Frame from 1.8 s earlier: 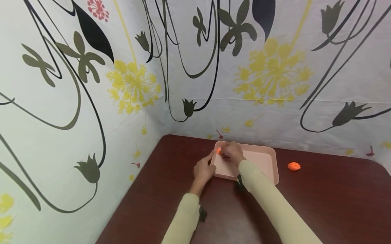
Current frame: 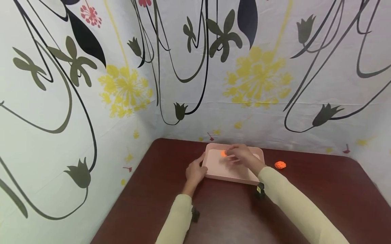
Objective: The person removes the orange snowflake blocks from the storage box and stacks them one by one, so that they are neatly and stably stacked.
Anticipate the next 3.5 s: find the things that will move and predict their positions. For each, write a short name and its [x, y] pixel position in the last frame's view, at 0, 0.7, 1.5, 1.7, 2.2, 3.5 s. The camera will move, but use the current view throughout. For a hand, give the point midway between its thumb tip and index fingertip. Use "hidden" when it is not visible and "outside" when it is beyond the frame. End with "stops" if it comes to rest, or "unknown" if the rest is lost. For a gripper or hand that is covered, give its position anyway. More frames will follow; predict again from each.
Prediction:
orange snowflake block: [224, 154] [262, 154] [283, 161] stops
right hand: [229, 152] [267, 152] [289, 160] stops

